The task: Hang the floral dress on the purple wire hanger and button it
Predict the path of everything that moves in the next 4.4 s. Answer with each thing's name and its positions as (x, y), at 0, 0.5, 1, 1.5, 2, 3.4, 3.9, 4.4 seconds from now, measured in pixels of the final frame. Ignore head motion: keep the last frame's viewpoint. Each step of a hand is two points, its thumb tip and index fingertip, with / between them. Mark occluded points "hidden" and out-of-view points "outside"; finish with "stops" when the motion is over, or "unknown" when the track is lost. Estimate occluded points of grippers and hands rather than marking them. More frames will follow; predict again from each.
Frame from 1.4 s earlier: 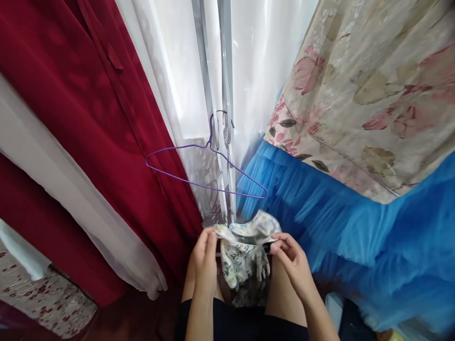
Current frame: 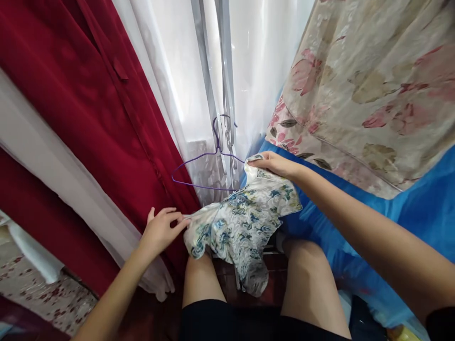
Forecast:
white and blue floral dress: (243, 225) (236, 216) (238, 217) (238, 210) (239, 210) (235, 212) (155, 273) (232, 219)
purple wire hanger: (217, 167) (219, 162) (219, 164) (220, 161) (219, 161) (194, 153) (216, 150) (245, 147)
left hand: (189, 221)/(184, 227) (171, 173)/(171, 174) (176, 181)/(181, 179) (181, 160)/(185, 155) (182, 172)/(187, 168) (182, 159)/(181, 164) unknown
right hand: (247, 165)/(259, 171) (249, 166)/(256, 169) (248, 167)/(255, 171) (245, 168)/(251, 172) (243, 170)/(247, 173) (253, 159)/(260, 173) (246, 223)/(253, 169) (280, 183)/(292, 152)

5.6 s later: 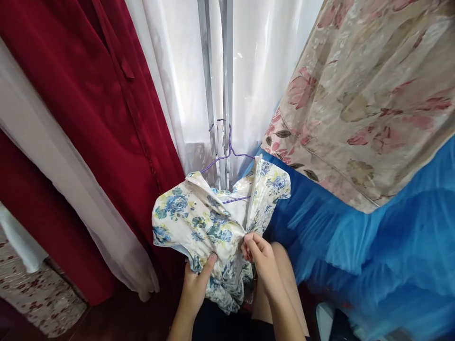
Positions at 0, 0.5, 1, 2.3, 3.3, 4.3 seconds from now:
white and blue floral dress: (219, 232) (234, 216) (223, 212) (246, 222) (259, 290) (215, 223)
left hand: (212, 251)/(205, 242) (239, 256)/(236, 247) (236, 257)/(245, 258) (200, 217)/(202, 222) (254, 286)/(259, 265) (167, 190)/(172, 197)
right hand: (245, 234)/(249, 251) (239, 257)/(241, 268) (239, 171)/(243, 188) (266, 220)/(263, 227) (256, 290)/(257, 301) (239, 190)/(243, 198)

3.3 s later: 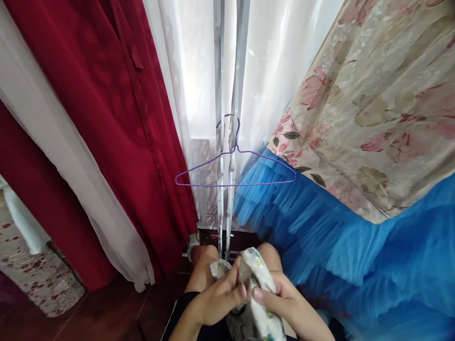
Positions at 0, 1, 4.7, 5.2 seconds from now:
white and blue floral dress: (256, 294) (215, 221) hidden hidden
left hand: (251, 289)/(257, 268) (169, 184)/(173, 191) unknown
right hand: (253, 293)/(253, 305) (241, 189)/(245, 198) unknown

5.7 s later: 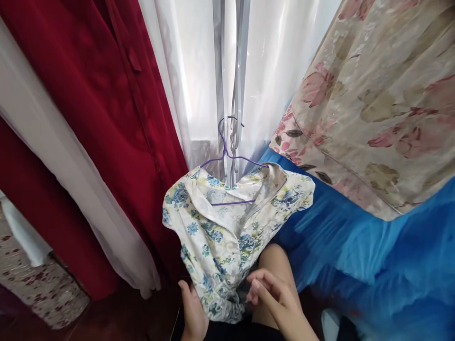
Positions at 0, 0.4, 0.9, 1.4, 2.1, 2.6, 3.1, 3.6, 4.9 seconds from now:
white and blue floral dress: (227, 232) (215, 232) (224, 215) (219, 214) (220, 222) (226, 207) (237, 239) (245, 287) (233, 234)
purple wire hanger: (229, 172) (229, 172) (229, 172) (229, 172) (229, 172) (229, 172) (229, 172) (229, 172) (217, 166)
left hand: (186, 272)/(203, 258) (222, 285)/(214, 269) (244, 257)/(241, 248) (238, 259)/(237, 265) (223, 205)/(224, 195) (167, 164)/(171, 167) (196, 241)/(198, 241) (252, 258)/(253, 239) (191, 242)/(190, 215)
right hand: (254, 277)/(248, 285) (237, 237)/(241, 252) (247, 253)/(254, 271) (247, 199)/(247, 213) (237, 182)/(239, 195) (225, 209)/(231, 218) (239, 248)/(248, 262) (245, 274)/(236, 260) (252, 173)/(250, 168)

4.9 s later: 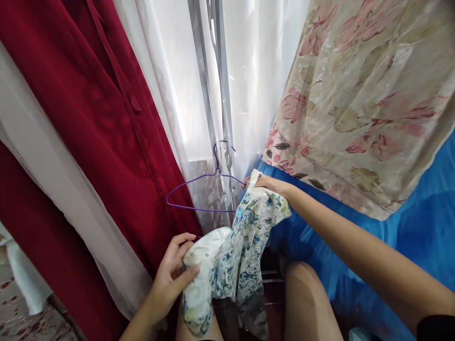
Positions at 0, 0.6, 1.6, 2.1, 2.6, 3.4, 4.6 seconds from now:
white and blue floral dress: (238, 251) (230, 227) (234, 254) (177, 312) (258, 265) (242, 250) (241, 227)
purple wire hanger: (215, 187) (218, 179) (183, 179) (178, 235) (258, 188) (240, 184) (240, 184)
left hand: (198, 264)/(194, 237) (175, 187)/(179, 183) (177, 175)/(172, 194) (216, 185)/(221, 217) (179, 219)/(203, 215) (234, 297)/(227, 281) (259, 282)/(261, 288)
right hand: (250, 188)/(247, 184) (248, 189)/(243, 190) (261, 212)/(259, 224) (262, 231)/(250, 217) (317, 213)/(314, 213) (302, 253)/(309, 240) (258, 242)/(260, 261)

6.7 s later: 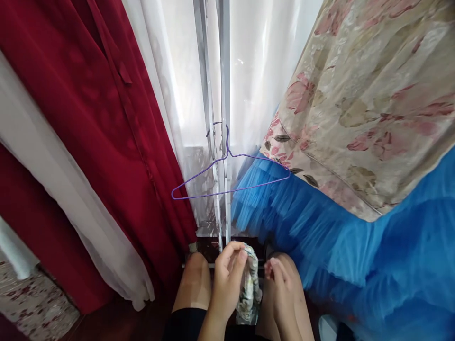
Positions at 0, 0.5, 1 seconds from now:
white and blue floral dress: (249, 284) (247, 297) (225, 253)
right hand: (270, 260)/(266, 271) (251, 323)/(237, 295) (253, 211)/(245, 194)

